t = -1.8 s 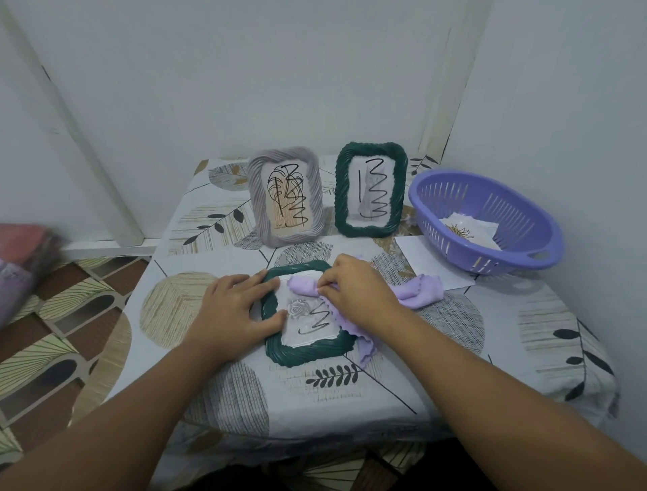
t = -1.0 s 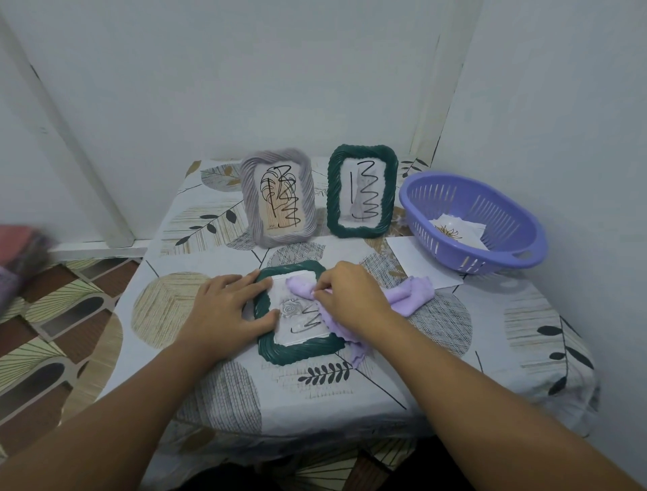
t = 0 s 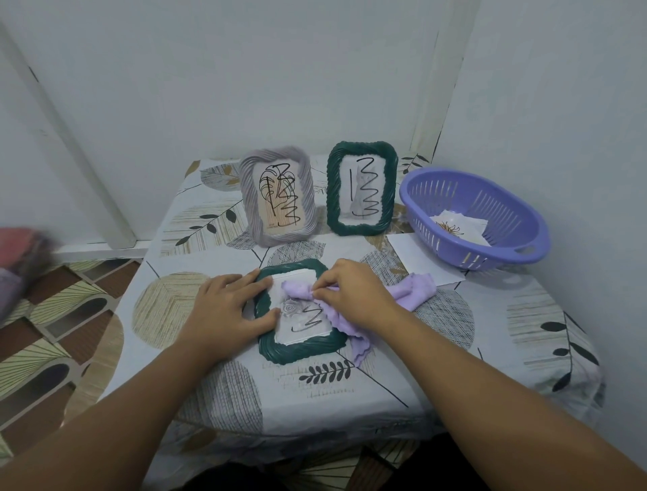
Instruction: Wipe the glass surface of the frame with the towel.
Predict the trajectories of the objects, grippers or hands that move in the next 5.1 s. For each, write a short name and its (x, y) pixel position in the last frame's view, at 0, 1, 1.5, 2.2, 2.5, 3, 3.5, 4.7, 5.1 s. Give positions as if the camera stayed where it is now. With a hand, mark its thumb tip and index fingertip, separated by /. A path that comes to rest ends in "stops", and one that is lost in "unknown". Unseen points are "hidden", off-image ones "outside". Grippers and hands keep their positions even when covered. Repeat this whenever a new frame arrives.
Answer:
lilac towel: (368, 307) (360, 310) (371, 303) (371, 306) (370, 307) (366, 312) (366, 310) (370, 323) (370, 323)
right hand: (311, 290)/(310, 291) (306, 274)/(304, 277) (305, 297)/(303, 296) (303, 298)/(302, 297) (303, 297)/(302, 296) (304, 310)/(302, 308) (303, 298)/(302, 297) (319, 311)/(316, 311) (318, 309)/(315, 308)

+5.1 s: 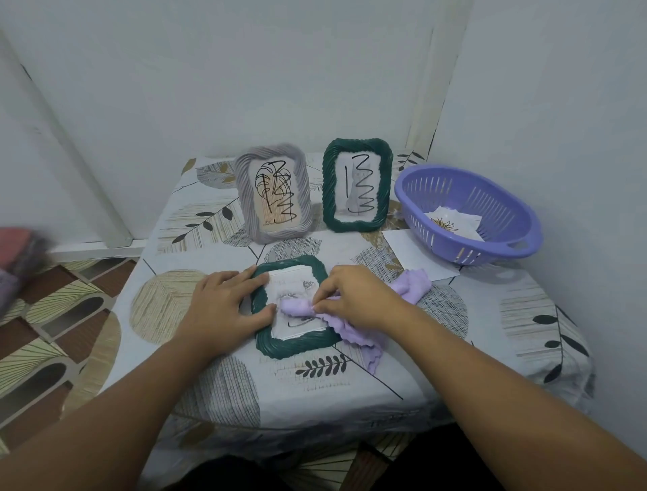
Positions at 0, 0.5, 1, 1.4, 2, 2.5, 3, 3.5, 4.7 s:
left hand: (272, 307)/(267, 274) (273, 307)/(268, 273) (273, 307)/(268, 274) (273, 307)/(268, 274) (272, 307)/(268, 274) (267, 297)/(263, 268) (260, 290)/(261, 269) stops
right hand: (314, 304)/(312, 304) (313, 295)/(309, 299) (313, 302)/(310, 304) (308, 300)/(306, 299) (309, 312)/(307, 310) (306, 303)/(305, 302) (305, 302)/(303, 301) (304, 316)/(303, 316) (284, 311)/(282, 310)

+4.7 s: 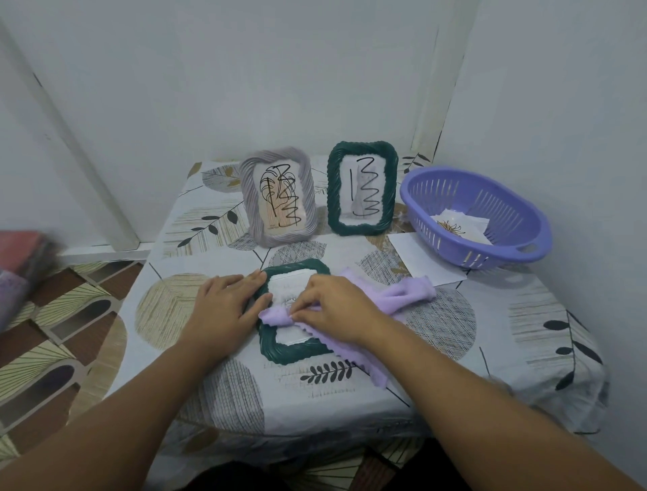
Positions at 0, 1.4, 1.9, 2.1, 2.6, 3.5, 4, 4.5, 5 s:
green picture frame with rose drawing: (300, 312) (299, 311) (299, 311) (299, 311) (300, 311) (301, 310) (300, 306) (271, 296) (217, 241)
lilac towel: (366, 320) (373, 323) (376, 326) (377, 332) (365, 316) (414, 294) stops
left hand: (267, 297)/(266, 274) (267, 296)/(266, 272) (267, 296)/(266, 273) (268, 296)/(266, 273) (267, 296)/(266, 274) (272, 294)/(260, 275) (271, 285)/(259, 288) (237, 272)/(251, 275) (173, 218)/(191, 218)
right hand: (289, 316)/(287, 315) (321, 306)/(318, 309) (327, 311)/(323, 313) (331, 316)/(327, 317) (313, 277)/(311, 279) (324, 278)/(329, 274) (317, 278)/(331, 283) (307, 233)/(274, 264) (260, 178)/(223, 203)

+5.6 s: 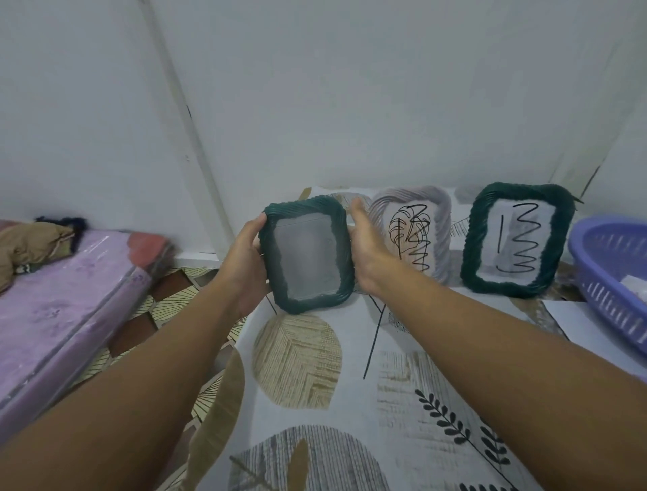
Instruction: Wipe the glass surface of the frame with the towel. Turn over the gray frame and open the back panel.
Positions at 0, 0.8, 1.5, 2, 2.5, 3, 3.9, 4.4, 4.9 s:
gray picture frame: (409, 237) (409, 237) (409, 240) (435, 269) (427, 311) (435, 309) (406, 316) (420, 367) (422, 386)
brown cardboard back panel: hidden hidden hidden hidden hidden hidden (416, 319) (427, 368) (427, 387)
left hand: (267, 214)/(290, 235) (284, 233)/(271, 238) (382, 247)/(377, 237) (404, 259)/(405, 263) (391, 310)/(397, 311) (398, 300)/(376, 277) (369, 318)/(373, 311) (386, 386)/(377, 408) (381, 393)/(363, 407)
right hand: (353, 198)/(318, 231) (412, 250)/(395, 262) (456, 227)/(439, 232) (492, 251)/(458, 254) (481, 294)/(454, 290) (484, 288)/(463, 298) (437, 321)/(446, 298) (445, 353)/(478, 320) (441, 357)/(451, 342)

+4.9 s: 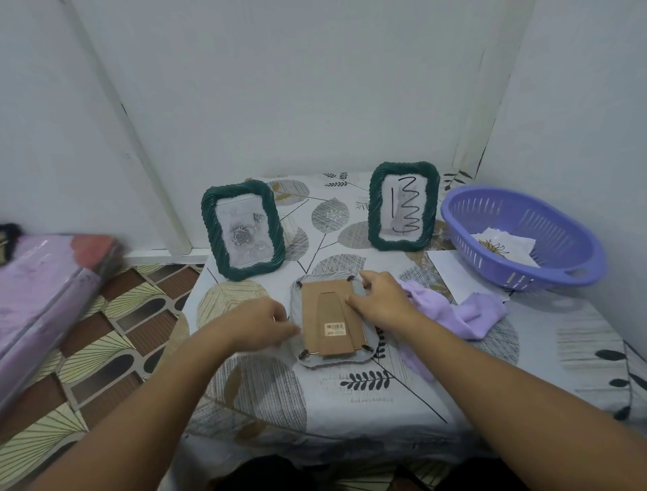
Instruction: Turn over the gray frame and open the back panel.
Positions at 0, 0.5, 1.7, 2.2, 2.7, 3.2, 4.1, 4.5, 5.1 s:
gray picture frame: (333, 320) (332, 320) (333, 321) (332, 322) (332, 323) (332, 322) (328, 318) (315, 321) (312, 320)
brown cardboard back panel: (332, 317) (331, 317) (332, 318) (332, 318) (332, 318) (332, 318) (327, 316) (314, 318) (311, 317)
left hand: (296, 324)/(283, 336) (302, 284)/(299, 283) (293, 282)/(295, 286) (317, 370)/(303, 346) (318, 373)/(311, 349) (317, 372)/(311, 357) (292, 304)/(286, 305) (278, 311)/(275, 309) (277, 312)/(275, 312)
right hand: (346, 297)/(356, 287) (349, 278)/(355, 283) (356, 274)/(354, 278) (359, 366)/(360, 338) (357, 369)/(360, 345) (359, 368)/(361, 346) (355, 312)/(356, 292) (324, 297)/(333, 289) (288, 311)/(319, 286)

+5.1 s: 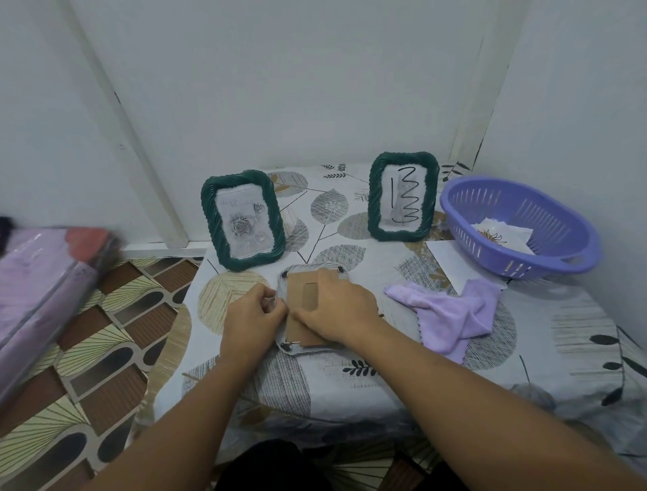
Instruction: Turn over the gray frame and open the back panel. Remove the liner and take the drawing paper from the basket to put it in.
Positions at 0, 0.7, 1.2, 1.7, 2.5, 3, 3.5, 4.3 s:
brown cardboard back panel: (313, 306) (313, 301) (315, 294) (324, 283) (382, 294) (375, 302) (387, 296) (387, 296)
left hand: (279, 301)/(277, 301) (280, 299)/(278, 300) (291, 281)/(291, 299) (295, 275)/(301, 292) (268, 299)/(266, 303) (268, 294)/(263, 294) (305, 303)/(276, 307) (287, 300)/(278, 301)
right hand: (290, 300)/(320, 275) (295, 299)/(321, 281) (294, 287)/(324, 277) (312, 281)/(339, 250) (374, 292)/(394, 277) (351, 287)/(359, 275) (319, 306)/(331, 295) (320, 306)/(330, 299)

